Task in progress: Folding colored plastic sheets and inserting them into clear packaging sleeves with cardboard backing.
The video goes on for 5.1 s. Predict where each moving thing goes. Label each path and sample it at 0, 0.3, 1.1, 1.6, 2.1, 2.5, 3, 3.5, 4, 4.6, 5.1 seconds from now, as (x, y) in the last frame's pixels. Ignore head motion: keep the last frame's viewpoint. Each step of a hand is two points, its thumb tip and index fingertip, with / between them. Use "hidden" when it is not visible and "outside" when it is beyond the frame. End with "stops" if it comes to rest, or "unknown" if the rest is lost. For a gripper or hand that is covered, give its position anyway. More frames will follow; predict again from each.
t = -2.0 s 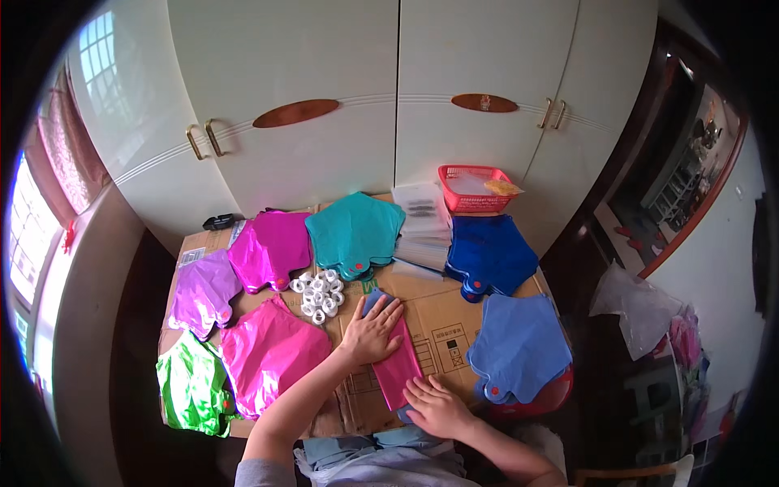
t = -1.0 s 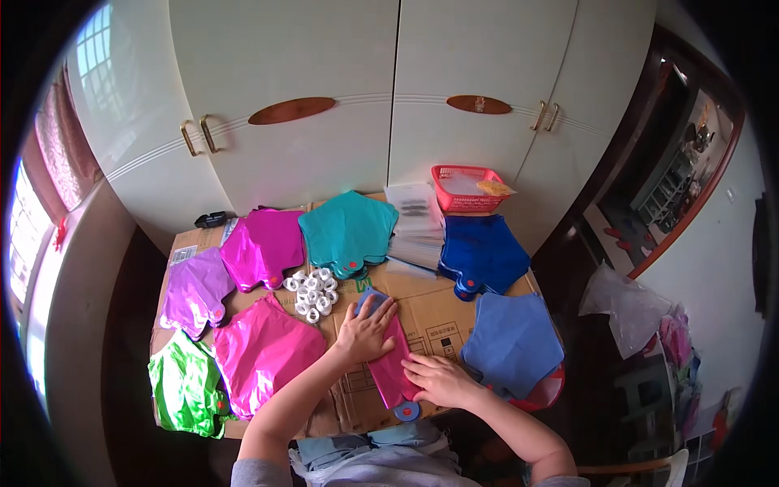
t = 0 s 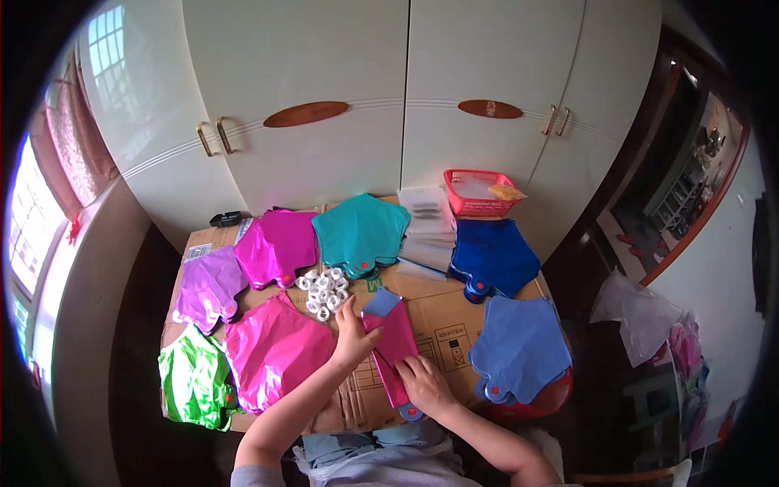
folded pink foil balloon bundle: (393, 348) (397, 349) (387, 345) (387, 346) (386, 347) (387, 352) (398, 366) (402, 373) stops
left hand: (380, 331)/(351, 296) (385, 352)/(373, 332) (376, 351)/(360, 344) (377, 351)/(364, 343) (372, 352)/(359, 347) (368, 354)/(361, 348) (369, 364)/(376, 354) (370, 370)/(381, 350) (371, 374)/(380, 352) (369, 379)/(382, 357) (370, 381)/(387, 362)
right hand: (406, 376)/(400, 362) (405, 377)/(398, 363) (398, 370)/(393, 354) (398, 368)/(404, 344) (399, 368)/(404, 345) (399, 368)/(405, 346) (401, 369)/(405, 345) (400, 375)/(407, 349) (428, 367)/(415, 351) (407, 352)/(394, 347) (416, 378)/(392, 368)

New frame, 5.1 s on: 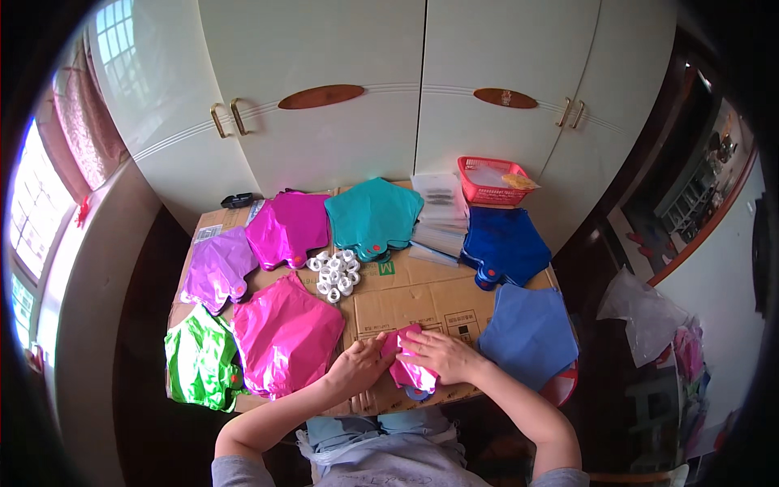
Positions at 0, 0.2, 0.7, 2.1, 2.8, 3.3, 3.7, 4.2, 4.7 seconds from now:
folded pink foil balloon bundle: (413, 360) (410, 360) (411, 383) (404, 378) (409, 373) (412, 345) (414, 346) (416, 348) (415, 352)
left hand: (378, 364)/(395, 346) (380, 368)/(393, 345) (394, 419)/(407, 400) (375, 374)/(376, 368) (379, 364)/(380, 361) (388, 338)/(384, 327) (389, 336)/(385, 330) (392, 353)/(394, 348) (390, 359)/(391, 354)
right hand: (424, 363)/(401, 352) (425, 377)/(403, 360) (433, 406)/(411, 384) (432, 370)/(426, 364) (428, 359)/(428, 349) (424, 321)/(423, 314) (425, 321)/(424, 314) (425, 323)/(418, 302) (425, 330)/(426, 332)

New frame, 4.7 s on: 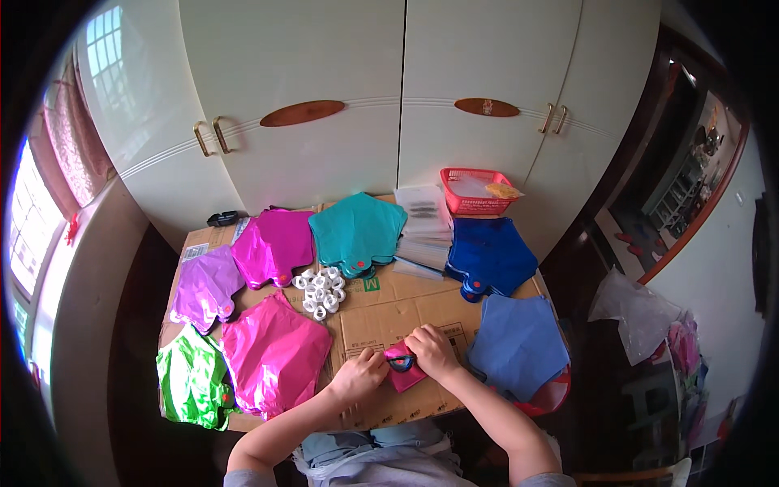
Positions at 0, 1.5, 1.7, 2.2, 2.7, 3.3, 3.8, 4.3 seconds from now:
folded pink foil balloon bundle: (404, 366) (400, 365) (401, 367) (404, 384) (405, 383) (411, 397) (401, 355) (392, 366)
cardboard backing card with blue flap: (421, 257) (421, 257) (421, 257) (421, 257) (426, 255) (412, 305) (381, 363) (396, 357)
left hand: (379, 374)/(380, 369) (365, 379)/(368, 362) (374, 344)/(377, 327) (405, 275)/(406, 276) (405, 270)/(408, 269) (369, 313)/(377, 309) (351, 395)/(348, 380) (381, 410)/(372, 378)
right hand: (413, 344)/(414, 346) (400, 378)/(399, 353) (400, 378)/(398, 354) (403, 397)/(403, 369) (404, 395)/(405, 368) (412, 417)/(411, 384) (402, 346)/(398, 344) (392, 364)/(393, 351)

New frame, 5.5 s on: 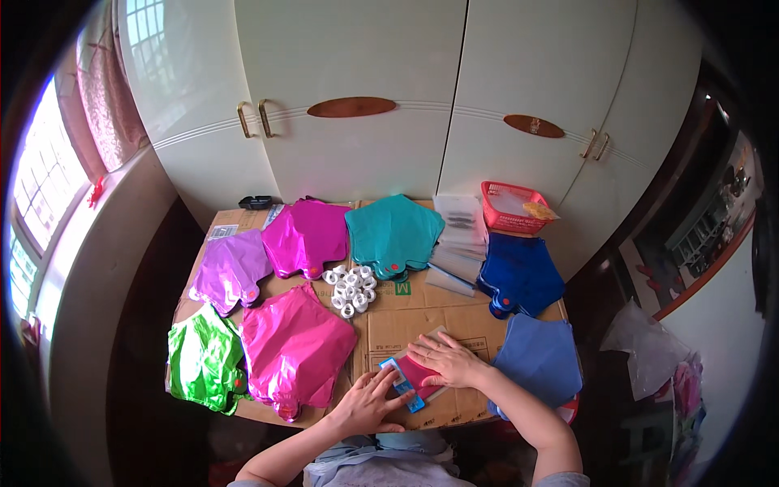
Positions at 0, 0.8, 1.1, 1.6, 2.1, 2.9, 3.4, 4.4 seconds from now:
small white ribbon roll: hidden (361, 298) (406, 332) (430, 357) (426, 366) hidden hidden hidden
left hand: (406, 429)/(416, 391) (422, 440)/(427, 396) (422, 438)/(428, 398) (420, 440)/(427, 398) (420, 437)/(427, 398) (410, 414)/(426, 397) stops
right hand: (422, 384)/(409, 351) (361, 302)/(365, 300) (410, 336)/(415, 334) (437, 363)/(447, 347) (425, 374)/(419, 368) (420, 377)/(417, 374) (420, 375)/(426, 364) (459, 250)/(456, 243)

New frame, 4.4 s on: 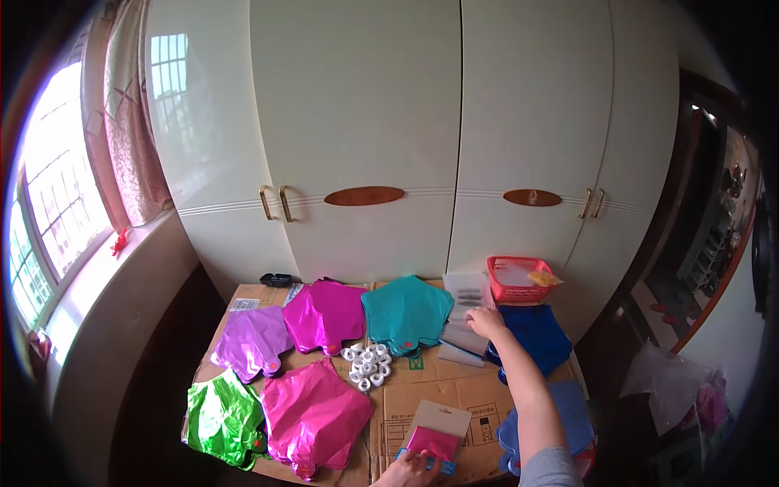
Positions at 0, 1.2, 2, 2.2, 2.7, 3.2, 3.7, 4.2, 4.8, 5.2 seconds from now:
folded pink foil balloon bundle: (433, 444) (418, 434) (431, 446) (430, 442) (433, 435) (439, 419) (437, 415) (435, 416) stops
cardboard backing card with blue flap: (436, 436) (422, 423) (434, 438) (433, 434) (438, 427) (441, 412) (439, 408) stops
clear plastic packaging sleeve: (470, 298) (460, 414) (452, 417) (445, 419) (442, 418) (445, 406) (441, 404) (438, 399) stops
left hand: (426, 475)/(441, 455) (416, 462)/(425, 446) (419, 472)/(436, 460) (418, 471)/(437, 456) (423, 461)/(442, 447) (429, 447)/(445, 431) (425, 445)/(442, 429) (409, 436)/(402, 421) (406, 438)/(408, 436) (409, 434)/(412, 435)
right hand: (470, 324)/(467, 318) (474, 408)/(473, 404) (448, 420)/(446, 417) (443, 425)/(440, 423) (443, 425)/(441, 421) (474, 409)/(484, 390) (449, 441)/(445, 427) (453, 441)/(447, 433) stops

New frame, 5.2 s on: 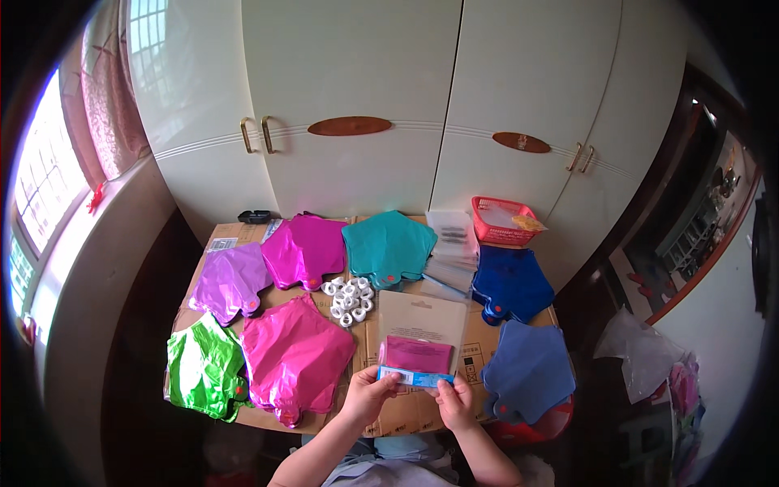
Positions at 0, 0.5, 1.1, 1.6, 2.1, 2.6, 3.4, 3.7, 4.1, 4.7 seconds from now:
folded pink foil balloon bundle: (416, 356) (413, 349) (410, 356) (402, 369) (392, 399) (392, 405) (399, 388) (400, 387) (404, 382) (414, 359)
cardboard backing card with blue flap: (419, 342) (413, 335) (410, 341) (411, 354) (407, 389) (407, 397) (407, 378) (409, 377) (411, 371) (415, 353)
clear plastic packaging sleeve: (419, 336) (413, 329) (410, 335) (414, 349) (413, 386) (412, 395) (410, 375) (410, 376) (412, 369) (416, 352)
left hand: (394, 373)/(397, 374) (391, 372)/(391, 375) (394, 384)/(394, 375) (383, 387)/(383, 379) (365, 407)/(370, 395) (363, 409)/(366, 404) (371, 403)/(372, 390) (373, 403)/(374, 391) (379, 401)/(375, 389) (403, 404)/(408, 382)
right hand: (440, 380)/(431, 378) (433, 377)/(433, 374) (426, 388)/(439, 365) (438, 388)/(449, 369) (450, 374)/(444, 371) (455, 382)/(456, 382) (448, 359)/(450, 351) (452, 358)/(452, 346) (444, 356)/(448, 333) (432, 329)/(428, 314)

